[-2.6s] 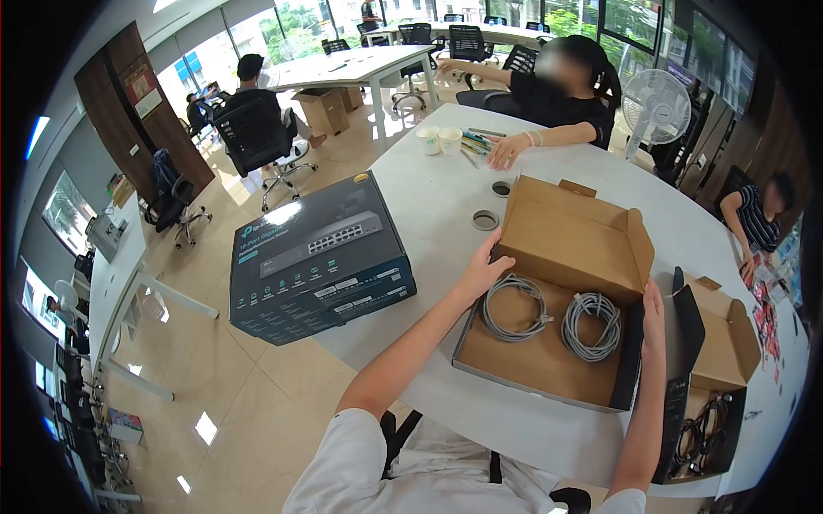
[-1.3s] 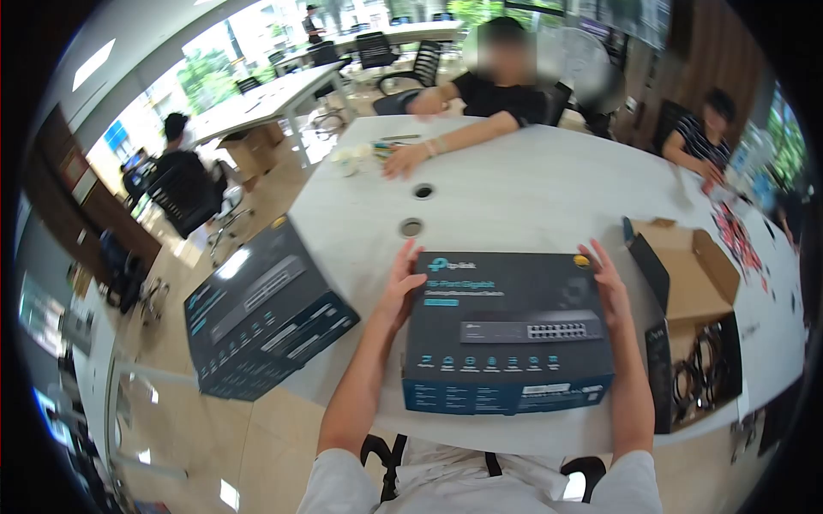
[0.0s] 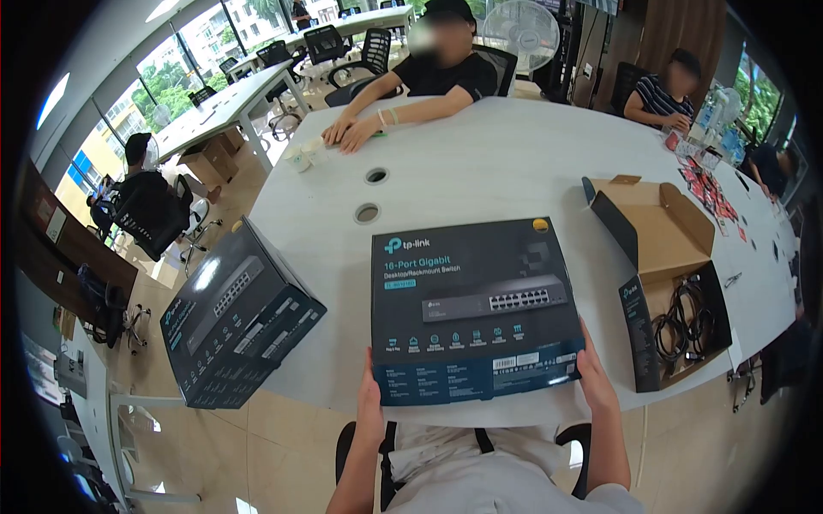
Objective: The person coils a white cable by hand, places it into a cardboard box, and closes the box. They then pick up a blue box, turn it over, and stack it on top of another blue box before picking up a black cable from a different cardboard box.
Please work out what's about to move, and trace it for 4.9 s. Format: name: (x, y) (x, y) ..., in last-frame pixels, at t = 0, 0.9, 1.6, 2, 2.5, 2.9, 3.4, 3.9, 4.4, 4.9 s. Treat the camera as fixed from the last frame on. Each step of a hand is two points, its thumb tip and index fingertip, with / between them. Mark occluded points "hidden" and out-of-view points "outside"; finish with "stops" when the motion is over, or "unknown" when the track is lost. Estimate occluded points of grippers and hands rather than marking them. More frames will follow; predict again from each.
dark blue TP-Link switch box: (473, 308) (475, 305) (468, 299) (465, 286) (489, 279) (495, 279) (496, 289) (499, 353) (474, 342) (237, 285)
left hand: (366, 376)/(374, 348) (397, 380)/(375, 350) (355, 335)/(331, 296) (348, 317)/(322, 278) (190, 263)/(176, 235) (204, 240)/(190, 232) (353, 278)/(342, 253) (358, 357)/(367, 352) (283, 417)/(285, 373) (179, 453)/(164, 429)
right hand: (582, 348)/(578, 322) (569, 349)/(578, 324) (659, 311)/(677, 265) (513, 265)/(517, 221) (511, 286)/(511, 263) (507, 297)/(507, 275) (502, 357)/(509, 318) (623, 360)/(661, 293) (605, 396)/(640, 309) (360, 360)/(326, 282)

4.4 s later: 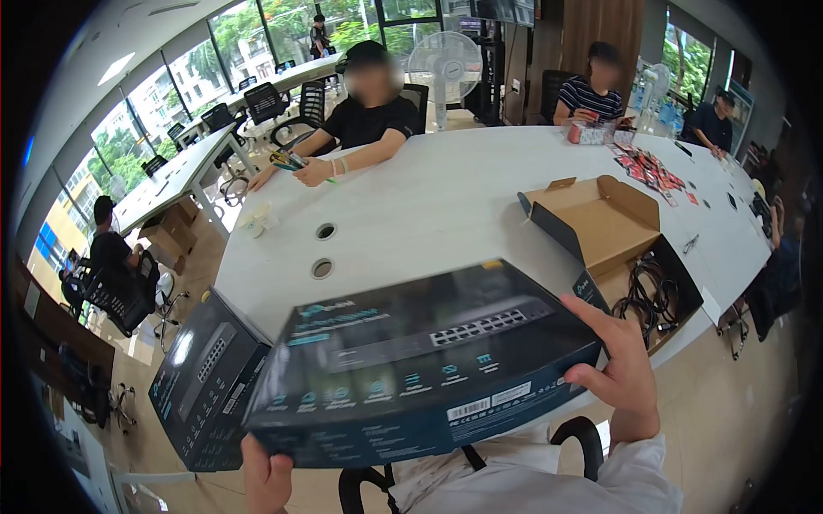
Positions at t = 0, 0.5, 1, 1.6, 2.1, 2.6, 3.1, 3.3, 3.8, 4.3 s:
dark blue TP-Link switch box: (424, 364) (215, 348) (192, 370) (194, 368) (194, 369) (195, 364) (216, 347) (214, 342) (221, 330) (221, 330)
dark blue TP-Link switch box: (202, 373) (202, 373) (202, 373) (202, 373) (202, 373) (222, 403) (249, 392) (245, 388) (270, 367) (270, 367)
dark blue TP-Link switch box: (234, 418) (234, 418) (234, 418) (234, 418) (234, 418) (242, 418) (270, 404) (267, 402) (294, 384) (294, 384)
left hand: (275, 457)/(271, 421) (190, 512)/(171, 492) (184, 470)/(174, 463) (184, 471)/(180, 455) (179, 476)/(185, 451) (189, 454)/(196, 434) (209, 443)/(212, 425) (235, 464)/(227, 453) (313, 439)/(267, 425) (510, 338)/(528, 312)
right hand: (554, 385)/(568, 301) (322, 389)/(283, 329) (229, 352)/(213, 316) (241, 349)/(241, 319) (291, 319)/(284, 322) (274, 353)/(268, 341) (319, 347)/(308, 331) (325, 353)/(311, 331) (363, 419)/(348, 395) (541, 413)/(533, 389)

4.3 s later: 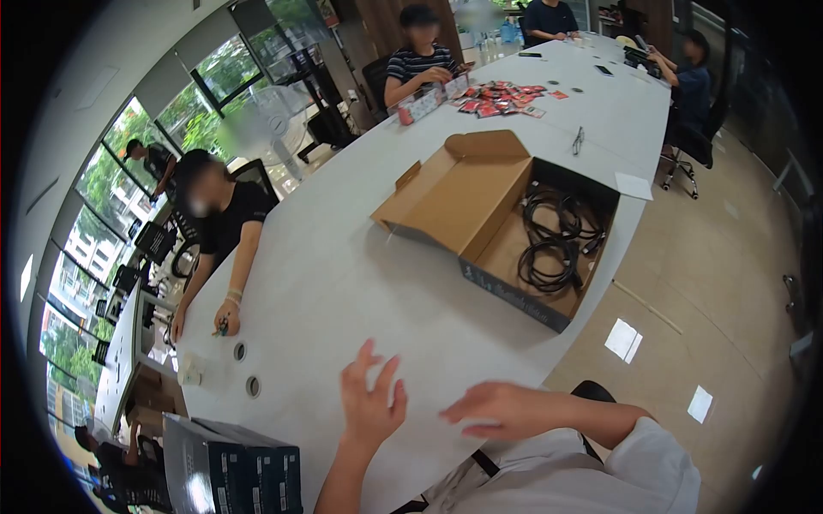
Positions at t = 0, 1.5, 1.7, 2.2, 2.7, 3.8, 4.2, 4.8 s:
dark blue TP-Link switch box: (521, 229) (390, 367) (386, 371) (387, 373) (369, 382) (369, 382) (373, 378) (359, 366)
coiled black cable: (548, 267) (548, 267) (548, 267) (387, 403) (383, 400) (364, 395) stops
left hand: (398, 385)/(393, 358) (336, 421)/(318, 403) (335, 416)/(318, 400) (380, 430)/(366, 419) (404, 437)/(390, 416) (305, 382)/(284, 364) (301, 351)/(265, 339) (285, 349)/(251, 334)
right hand: (473, 435)/(447, 420) (434, 399)/(435, 363) (426, 400)/(427, 362) (425, 402)/(413, 362) (422, 344)/(403, 323) (439, 269)/(440, 230) (418, 280)/(416, 242) (416, 249)/(415, 242)

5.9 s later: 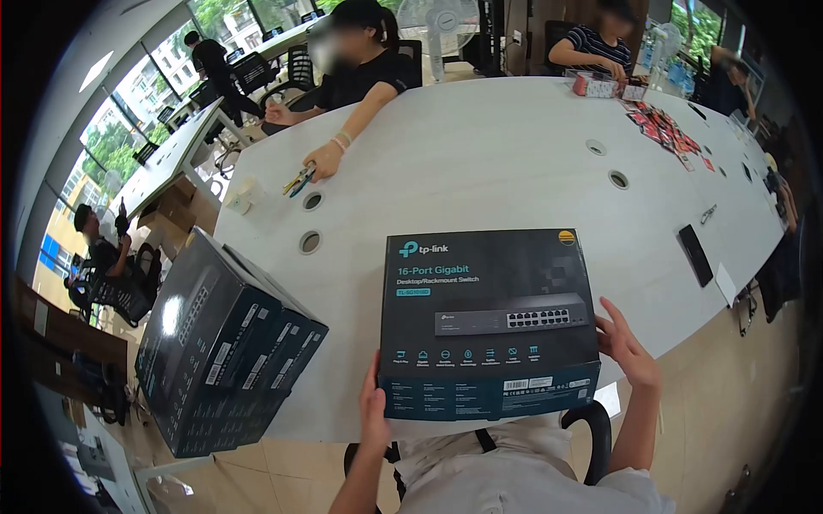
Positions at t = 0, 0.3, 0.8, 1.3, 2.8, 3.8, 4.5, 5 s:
dark blue TP-Link switch box: (490, 324) (472, 324) (472, 326) (466, 324) (497, 337) (516, 334) (515, 327) (504, 330)
left hand: (385, 388)/(379, 352) (404, 400)/(380, 364) (408, 408)/(384, 377) (408, 399)/(381, 371) (383, 376)/(357, 337) (389, 381)/(362, 372) (392, 375)/(360, 360) (396, 406)/(376, 393)
right hand: (618, 338)/(601, 299) (591, 347)/(606, 289) (597, 335)/(594, 315) (596, 338)/(597, 313) (551, 354)/(551, 340) (546, 382)/(549, 374) (543, 372)/(547, 361) (525, 409)/(527, 400)

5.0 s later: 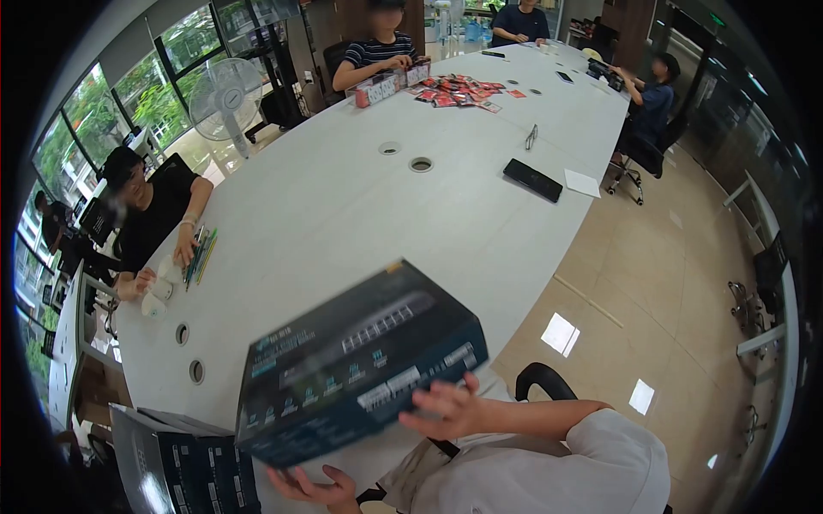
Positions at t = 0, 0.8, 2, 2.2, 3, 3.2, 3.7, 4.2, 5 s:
dark blue TP-Link switch box: (360, 364) (334, 314) (330, 309) (332, 310) (332, 306) (334, 308) (341, 324) (331, 330) (334, 310)
left hand: (319, 470)/(289, 469) (329, 434)/(278, 413) (319, 422)/(285, 407) (316, 417)/(278, 406) (335, 416)/(286, 412) (337, 412)/(288, 409) (337, 413)/(289, 415) (356, 427)/(305, 425) (332, 467)/(289, 447)
right hand: (418, 418)/(403, 414) (514, 237)/(550, 200) (419, 316)/(421, 275) (419, 325)/(423, 277) (420, 313)/(424, 268) (420, 310)/(424, 269) (427, 312)/(430, 284) (464, 282)/(444, 293) (464, 44)/(443, 71)

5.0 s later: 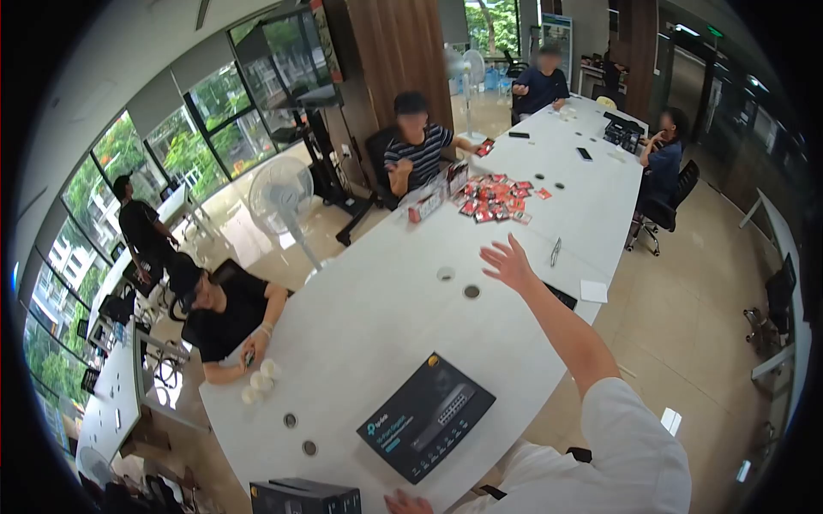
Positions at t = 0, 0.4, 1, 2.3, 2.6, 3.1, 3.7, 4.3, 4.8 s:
dark blue TP-Link switch box: (285, 500) (285, 500) (285, 500) (285, 500) (285, 500) outside (355, 485) (425, 418) (420, 417)

